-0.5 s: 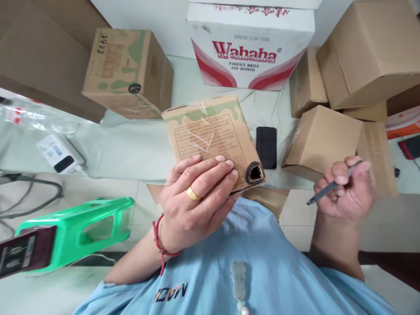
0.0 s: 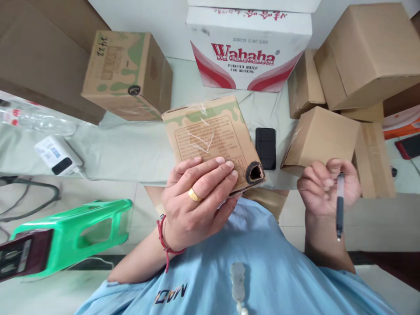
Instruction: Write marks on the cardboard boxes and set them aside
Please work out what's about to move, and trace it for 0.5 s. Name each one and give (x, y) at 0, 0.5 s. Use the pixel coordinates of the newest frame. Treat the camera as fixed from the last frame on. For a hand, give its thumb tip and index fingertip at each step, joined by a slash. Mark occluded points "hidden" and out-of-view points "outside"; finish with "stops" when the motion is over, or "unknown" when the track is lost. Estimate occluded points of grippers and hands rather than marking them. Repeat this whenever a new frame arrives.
black pen: (340, 203) (322, 189)
right hand: (343, 158)/(333, 165) (329, 157)/(322, 170)

